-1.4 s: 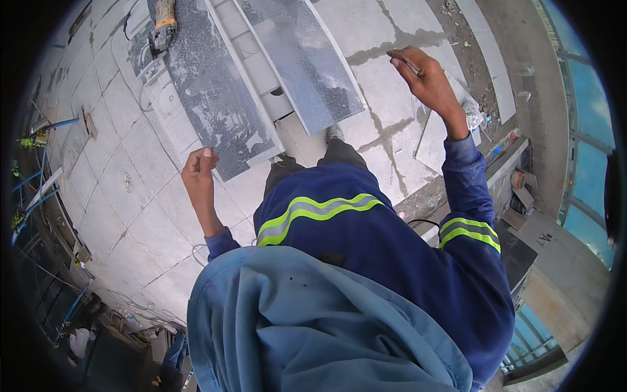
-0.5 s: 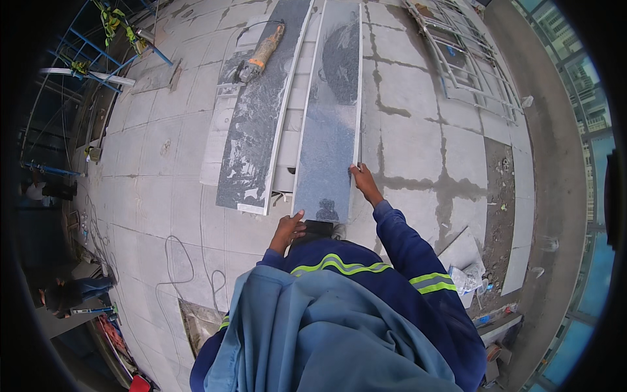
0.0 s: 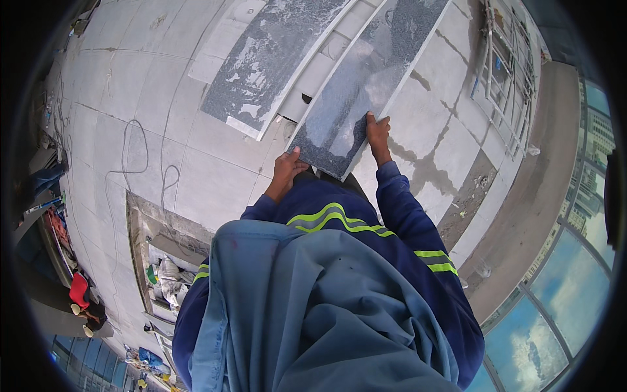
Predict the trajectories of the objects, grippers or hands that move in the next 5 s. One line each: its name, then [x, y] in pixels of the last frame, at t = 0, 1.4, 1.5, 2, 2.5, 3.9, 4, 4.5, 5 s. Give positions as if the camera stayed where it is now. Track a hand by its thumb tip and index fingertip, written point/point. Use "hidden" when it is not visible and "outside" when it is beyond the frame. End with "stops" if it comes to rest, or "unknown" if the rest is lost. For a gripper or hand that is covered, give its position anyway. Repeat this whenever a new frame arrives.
long polished grey granite slab: [377, 61] [366, 34] [377, 33] [386, 39] [382, 39] [363, 44] stops
left hand: [297, 145]/[299, 155] [253, 126]/[256, 126] [261, 125]/[265, 125] [270, 132]/[280, 129] [279, 158]/[285, 166] [284, 187]/[295, 196] [291, 186]/[300, 195] [303, 101]/[305, 113] [307, 131]/[310, 137]
right hand: [365, 111]/[384, 117] [388, 142]/[395, 137] [395, 126]/[401, 122] [428, 54]/[431, 57] [443, 16]/[432, 18] outside outside outside unknown

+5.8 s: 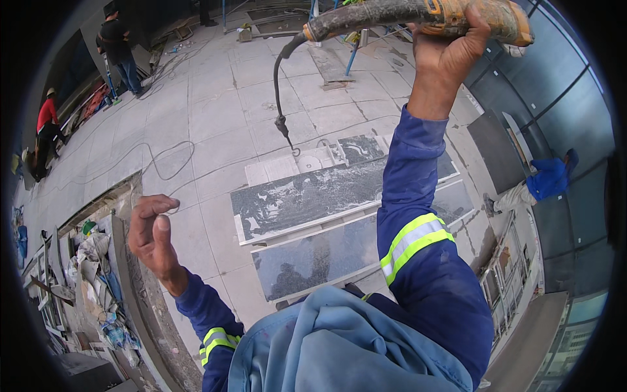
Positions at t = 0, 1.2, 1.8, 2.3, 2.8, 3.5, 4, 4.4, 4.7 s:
dusty orange angle grinder: [465, 18] [444, 210] [428, 231] [422, 213] [431, 203] [452, 191] [459, 172] stops
left hand: [170, 216]/[173, 206] [404, 249]/[400, 252] [379, 269]/[373, 252] [425, 207]/[414, 202] [429, 187]/[425, 197] [447, 183]/[437, 186] [383, 189]/[379, 167] [382, 194]/[379, 168] [380, 194]/[379, 168]
right hand: [477, 2]/outside [432, 223]/[421, 208] [418, 231]/[415, 227] [385, 215]/[413, 207] [382, 225]/[380, 222] [414, 198]/[417, 201] [433, 163]/[435, 171] stops

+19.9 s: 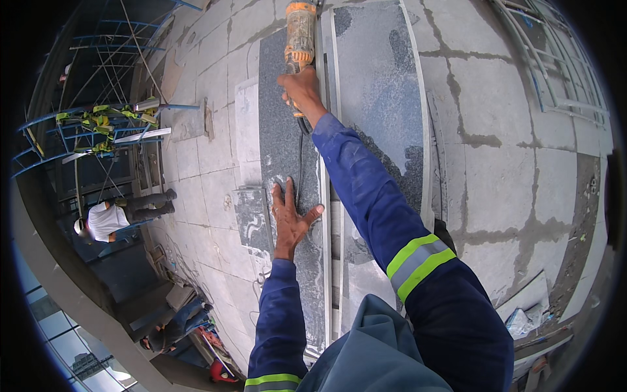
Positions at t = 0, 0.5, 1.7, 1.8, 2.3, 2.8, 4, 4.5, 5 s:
left hand: [325, 208]/[286, 179] [325, 208]/[286, 178] [319, 52]/[302, 52] [315, 57]/[297, 50] [310, 52]/[299, 50] [313, 53]/[296, 51] [314, 56]/[301, 50] stops

